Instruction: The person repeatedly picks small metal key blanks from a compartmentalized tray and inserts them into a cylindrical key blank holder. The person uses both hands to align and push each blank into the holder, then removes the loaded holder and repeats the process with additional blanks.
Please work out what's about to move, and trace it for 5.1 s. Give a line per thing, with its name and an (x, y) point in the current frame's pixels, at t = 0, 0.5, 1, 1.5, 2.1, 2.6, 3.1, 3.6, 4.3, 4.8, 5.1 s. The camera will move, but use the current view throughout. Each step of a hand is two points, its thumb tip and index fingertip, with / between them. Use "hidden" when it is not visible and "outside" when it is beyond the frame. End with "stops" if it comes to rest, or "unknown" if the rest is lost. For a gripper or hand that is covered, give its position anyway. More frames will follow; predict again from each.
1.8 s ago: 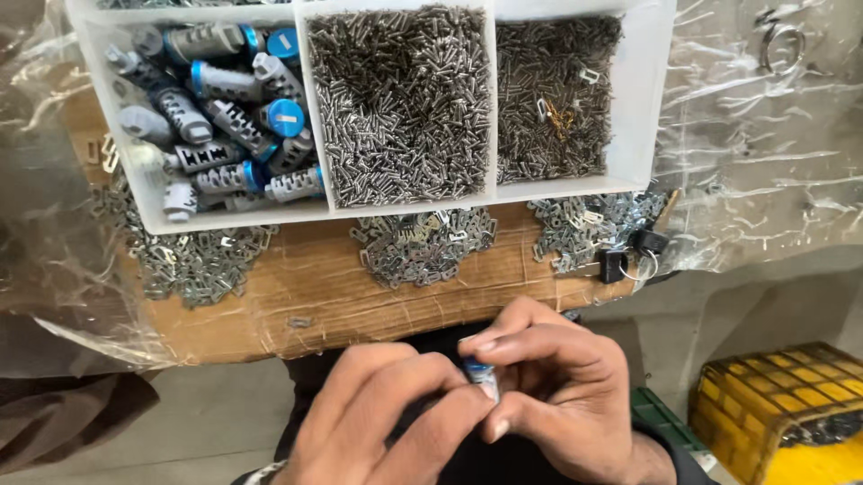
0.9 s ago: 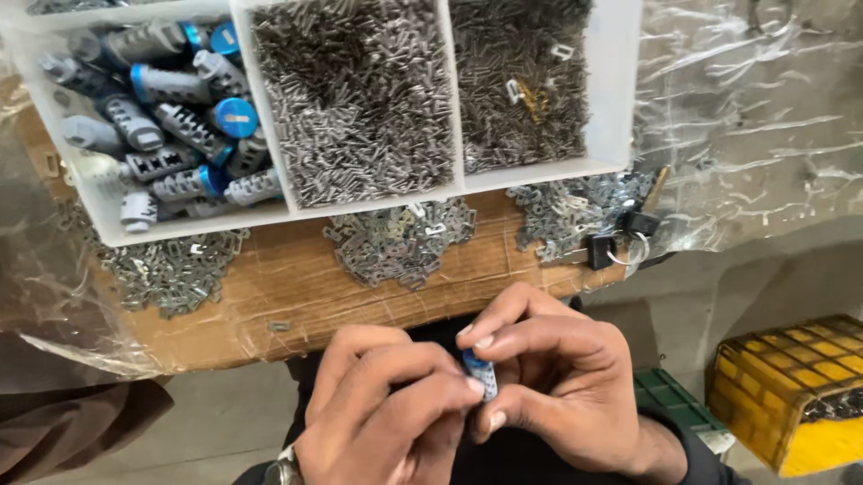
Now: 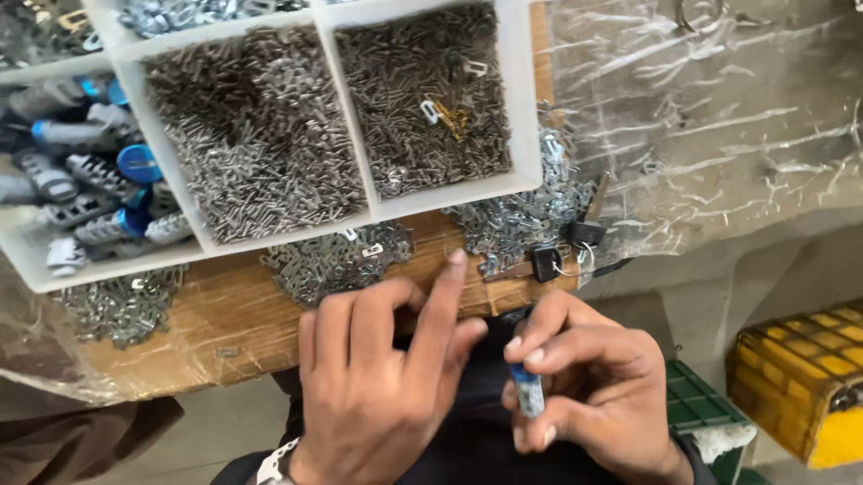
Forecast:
grey lock cylinder with blue cap: (529, 389) (518, 401) (541, 380) (522, 395) (450, 388) (396, 465) (423, 420) (469, 411) (441, 403) (469, 463) (735, 354)
left hand: (456, 329)/(443, 276) (465, 324)/(452, 274) (449, 311)/(484, 250) (432, 353)/(447, 325) (434, 435)/(425, 419) (395, 481)/(375, 459) (280, 368)/(254, 357) (356, 334)/(344, 295) (375, 419)/(349, 424) (468, 441)/(454, 391) (528, 301)/(536, 261)
right hand: (533, 426)/(536, 368) (514, 429)/(522, 369) (539, 417)/(551, 355) (517, 424)/(526, 365) (457, 421)/(453, 369) (416, 478)/(397, 437) (434, 450)/(419, 388) (475, 449)/(467, 379) (446, 426)/(442, 373) (503, 480)/(473, 437) (752, 374)/(743, 332)

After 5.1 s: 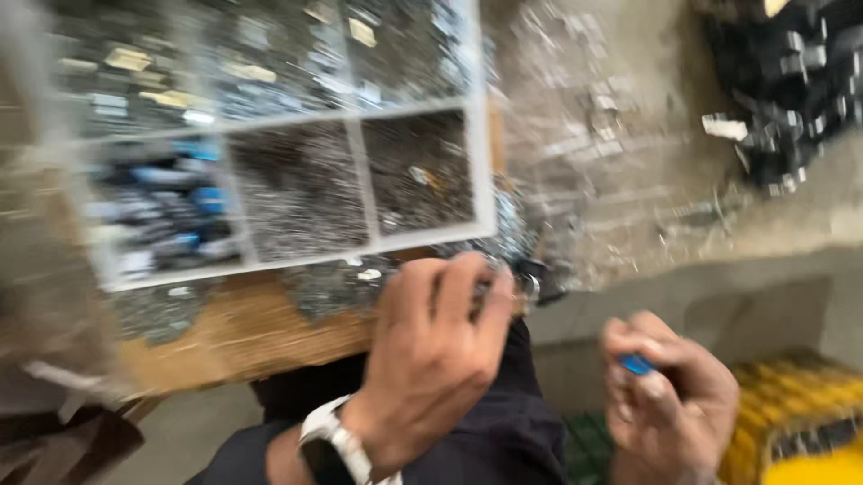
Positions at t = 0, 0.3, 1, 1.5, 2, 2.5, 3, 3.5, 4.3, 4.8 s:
grey lock cylinder with blue cap: (635, 368) (618, 310) (337, 429) (379, 469) hidden hidden hidden hidden hidden hidden
grey lock cylinder with blue cap: (162, 176) (162, 176) (162, 176) (162, 176) (162, 176) (178, 159) (199, 137) (389, 173) (462, 167) (371, 198)
pair of black-headed keys on a ring: (537, 280) (532, 266) (250, 481) hidden hidden hidden hidden hidden hidden hidden
left hand: (484, 322)/(490, 291) (511, 301)/(506, 282) (280, 478)/(241, 449) (353, 456)/(349, 444) (10, 394)/outside outside (77, 189)/(37, 162) (299, 212)/(280, 193) (390, 290)/(320, 168) (306, 217)/(301, 183)
right hand: (646, 382)/(640, 351) (630, 321)/(635, 297) (349, 426)/(348, 394) (406, 466)/(405, 445) (302, 387)/(286, 296) (185, 216)/(118, 168) (233, 160)/(180, 108) (392, 211)/(388, 137) (451, 212)/(473, 139) (376, 232)/(375, 164)

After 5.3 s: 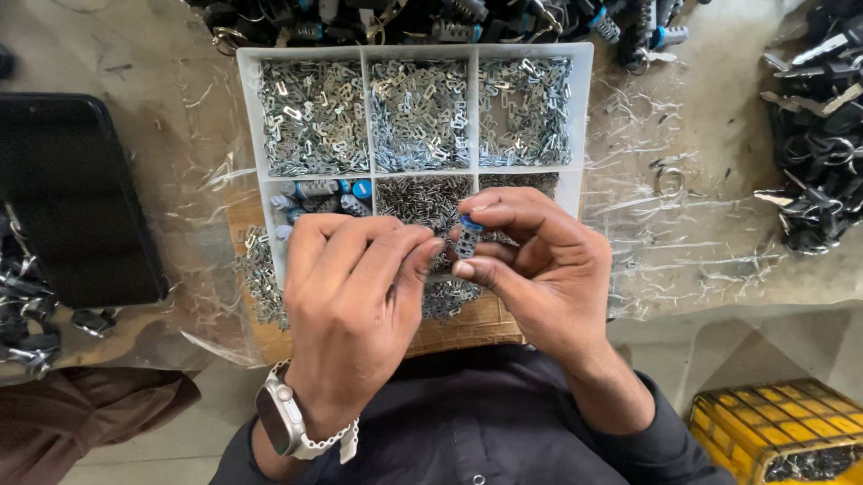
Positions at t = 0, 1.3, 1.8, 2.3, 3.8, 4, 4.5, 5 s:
left hand: (428, 246)/(422, 233) (434, 251)/(404, 247) (435, 251)/(414, 247) (432, 234)/(419, 223) (435, 247)/(431, 230) (445, 246)/(441, 230) (446, 250)/(433, 239) (443, 245)/(427, 232)

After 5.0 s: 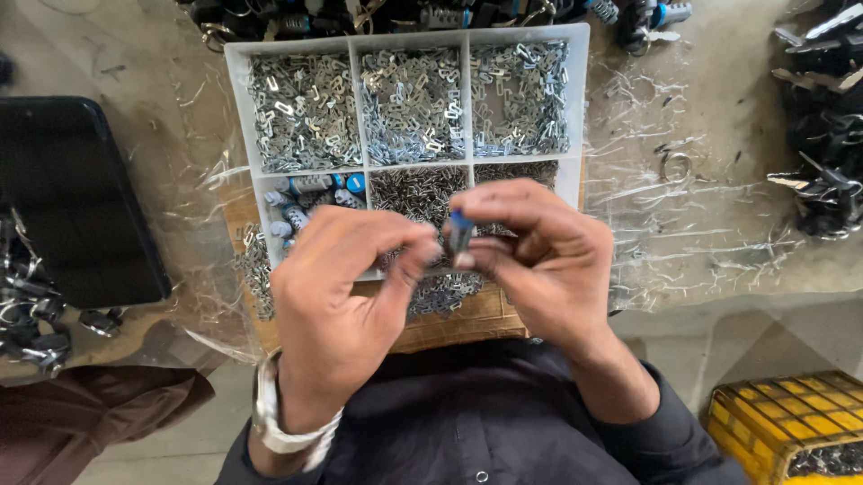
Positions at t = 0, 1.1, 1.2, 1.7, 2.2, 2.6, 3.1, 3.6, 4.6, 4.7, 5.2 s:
grey lock cylinder with blue cap: (460, 232) (465, 218) (465, 219) (461, 234) (458, 229) (441, 270) (623, 344) (590, 352) (689, 358) (752, 372) (638, 302)
pair of black-headed keys on a ring: hidden hidden hidden hidden hidden hidden hidden hidden (614, 371) (665, 316) (582, 311)
left hand: (439, 238)/(421, 224) (430, 238)/(426, 220) (431, 233)/(421, 227) (444, 244)/(431, 239) (429, 246)/(415, 230) (432, 269)/(416, 240) (732, 128)/(733, 130) unknown
right hand: (464, 253)/(468, 210) (468, 242)/(472, 201) (467, 243)/(473, 199) (457, 251)/(469, 223) (459, 248)/(471, 215) (457, 276)/(464, 250) (601, 367)/(639, 342) (581, 369)/(606, 346) (658, 373)/(705, 352) (699, 378)/(760, 360) (615, 324)/(651, 297)

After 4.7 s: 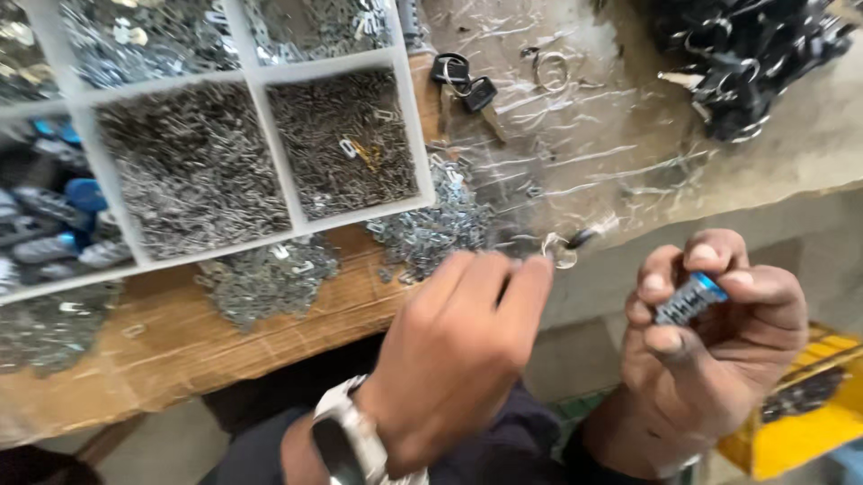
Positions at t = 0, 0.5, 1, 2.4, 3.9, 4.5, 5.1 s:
grey lock cylinder with blue cap: (689, 300) (542, 243) (549, 259) (441, 402) (392, 415) (367, 407) (316, 430)
pair of black-headed keys on a ring: (566, 245) (477, 270) stops
left hand: (508, 321)/(532, 276) (354, 347)/(373, 313) (374, 358)/(389, 327) (372, 342)/(377, 315) (287, 368)/(299, 347) (336, 414)/(307, 417) (243, 423)/(206, 405)
right hand: (631, 323)/(695, 282) (521, 277)/(555, 234) (529, 302)/(567, 246) (433, 434)/(446, 388) (394, 443)/(392, 385) (371, 450)/(368, 389) (324, 470)/(308, 411)

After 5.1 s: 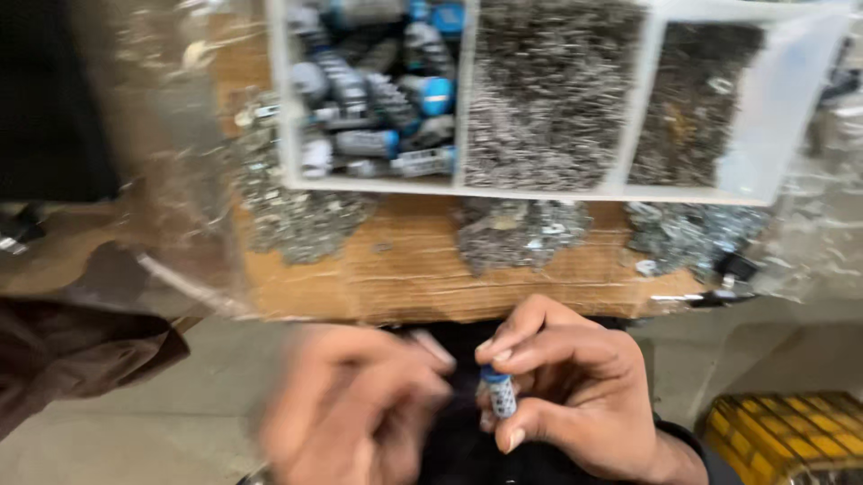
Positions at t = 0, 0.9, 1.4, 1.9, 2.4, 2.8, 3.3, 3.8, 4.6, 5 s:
grey lock cylinder with blue cap: (500, 392) (555, 402) (615, 414) (571, 388) (529, 426) (578, 410) (555, 384) (572, 400) (558, 404) (849, 410)
small flat metal wafer: (632, 259) (632, 259) (622, 311) (591, 396) hidden hidden hidden hidden hidden hidden
left hand: (439, 365)/(411, 337) (526, 442)/(542, 421) (584, 334)/(612, 318) (546, 419)/(560, 404) (550, 442)/(553, 418) (489, 317)/(502, 290) (540, 410)/(540, 404) (491, 360)/(506, 345) (532, 450)/(546, 437) (744, 335)/(798, 286)
right hand: (500, 432)/(500, 373) (567, 435)/(565, 390) (605, 443)/(627, 388) (570, 409)/(580, 358) (538, 452)/(533, 423) (569, 439)/(582, 381) (552, 412)/(559, 358) (569, 438)/(574, 376) (568, 433)/(564, 389) (858, 440)/(854, 394)

